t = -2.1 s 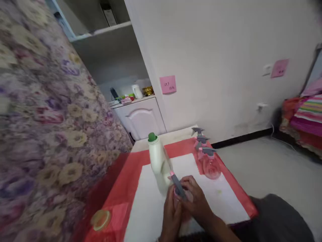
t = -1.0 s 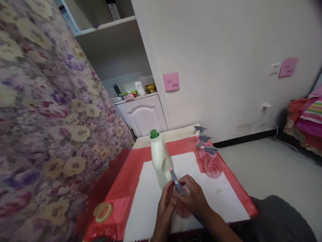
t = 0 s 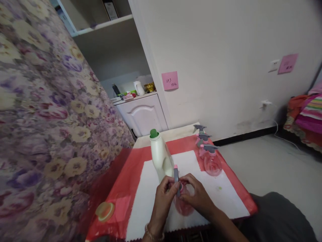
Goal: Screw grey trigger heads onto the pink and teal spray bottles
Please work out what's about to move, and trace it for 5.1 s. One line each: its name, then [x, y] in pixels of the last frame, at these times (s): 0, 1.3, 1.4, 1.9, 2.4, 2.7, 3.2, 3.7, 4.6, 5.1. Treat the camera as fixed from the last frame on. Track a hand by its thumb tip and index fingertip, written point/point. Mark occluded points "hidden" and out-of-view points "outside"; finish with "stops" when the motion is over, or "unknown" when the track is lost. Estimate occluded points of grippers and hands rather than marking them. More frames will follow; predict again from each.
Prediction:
left hand: [180, 182]/[179, 186] [182, 182]/[180, 187] [181, 182]/[179, 186] [182, 182]/[180, 186] [181, 182]/[179, 186] [182, 182]/[179, 186] [181, 182]/[179, 186] [182, 182]/[180, 186] [179, 186]/[182, 183] [188, 210]/[179, 184]
right hand: [180, 194]/[179, 184] [179, 190]/[181, 186] [178, 193]/[179, 183] [181, 191]/[177, 186] [180, 192]/[178, 187] [178, 191]/[178, 185] [178, 191]/[179, 185] [179, 191]/[178, 183] [181, 208]/[178, 181] [182, 214]/[181, 184]

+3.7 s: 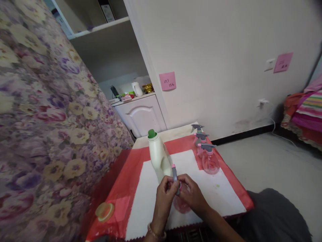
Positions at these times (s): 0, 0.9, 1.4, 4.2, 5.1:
pink spray bottle with grey trigger: [181, 201] [181, 197] [181, 198] [132, 156] [134, 155]
left hand: [180, 181]/[178, 185] [177, 185]/[180, 182] [186, 208]/[178, 183] [141, 165]/[134, 163] [159, 186]/[152, 176]
right hand: [177, 190]/[176, 183] [179, 207]/[176, 180] [180, 212]/[180, 183] [179, 199]/[180, 195] [205, 164]/[213, 150]

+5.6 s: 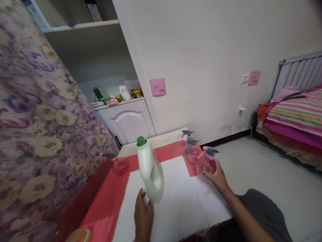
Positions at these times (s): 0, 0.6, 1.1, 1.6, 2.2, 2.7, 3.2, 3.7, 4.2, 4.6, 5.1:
round pink spray bottle: [207, 165] [184, 200] [184, 202] [179, 209] [177, 211] [176, 216] [175, 217] [174, 221] [172, 215] [172, 213] [173, 218]
grey trigger head with pink nozzle: [210, 152] [176, 184] [174, 185] [169, 190] [170, 190] [169, 195] [166, 196] [165, 193] [165, 189] stops
left hand: [148, 200]/[142, 189] [148, 203]/[143, 191] [178, 221]/[174, 210] [182, 217]/[172, 204] [179, 220]/[173, 196] [175, 221]/[171, 195] [179, 217]/[170, 191] [167, 199]/[174, 196] [168, 191]/[172, 198] stops
right hand: [203, 170]/[210, 158] [185, 216]/[183, 185] [187, 219]/[185, 186] [186, 214]/[184, 193] [185, 220]/[182, 198] [183, 222]/[186, 209] [180, 228]/[187, 227] [180, 215]/[182, 215] [168, 204]/[172, 200] [166, 204]/[167, 201] [166, 209]/[168, 202]

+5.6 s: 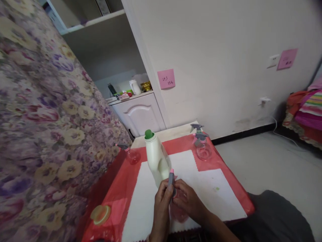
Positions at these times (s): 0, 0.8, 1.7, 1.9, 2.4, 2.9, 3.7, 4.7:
grey trigger head with pink nozzle: [171, 181] [170, 182] [172, 181] [170, 180] [157, 184] [126, 196] [148, 205] [148, 204]
left hand: [172, 185]/[176, 182] [173, 185]/[176, 186] [174, 185]/[176, 190] [172, 184]/[175, 186] [155, 188]/[161, 183] [131, 200]/[131, 195] [150, 209]/[148, 207] [148, 209]/[147, 206]
right hand: [171, 200]/[170, 192] [172, 199]/[170, 191] [172, 197]/[171, 188] [171, 202]/[170, 187] [174, 213]/[171, 191] [176, 217]/[174, 188] [184, 224]/[182, 189] [178, 212]/[184, 187]

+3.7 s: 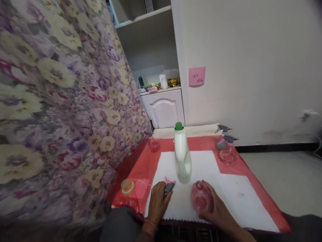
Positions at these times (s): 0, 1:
right hand: [204, 213]/[204, 182] [197, 202]/[206, 181]

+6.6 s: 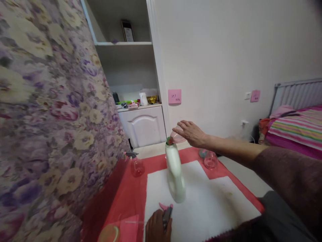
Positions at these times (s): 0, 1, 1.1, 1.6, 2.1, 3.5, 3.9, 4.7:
round pink spray bottle: [179, 136] [204, 205] [204, 205] [203, 205] [204, 204] [205, 205] [205, 206] [213, 202]
grey trigger head with pink nozzle: hidden [167, 212] [169, 211] [173, 193] [177, 191] [202, 180] [201, 178] [200, 178]
right hand: [188, 136]/[174, 129] [210, 223]/[203, 190] [210, 224]/[203, 190] [209, 222]/[203, 190] [210, 221]/[203, 189] [209, 222]/[202, 189] [209, 223]/[202, 189] [203, 193]/[199, 187]

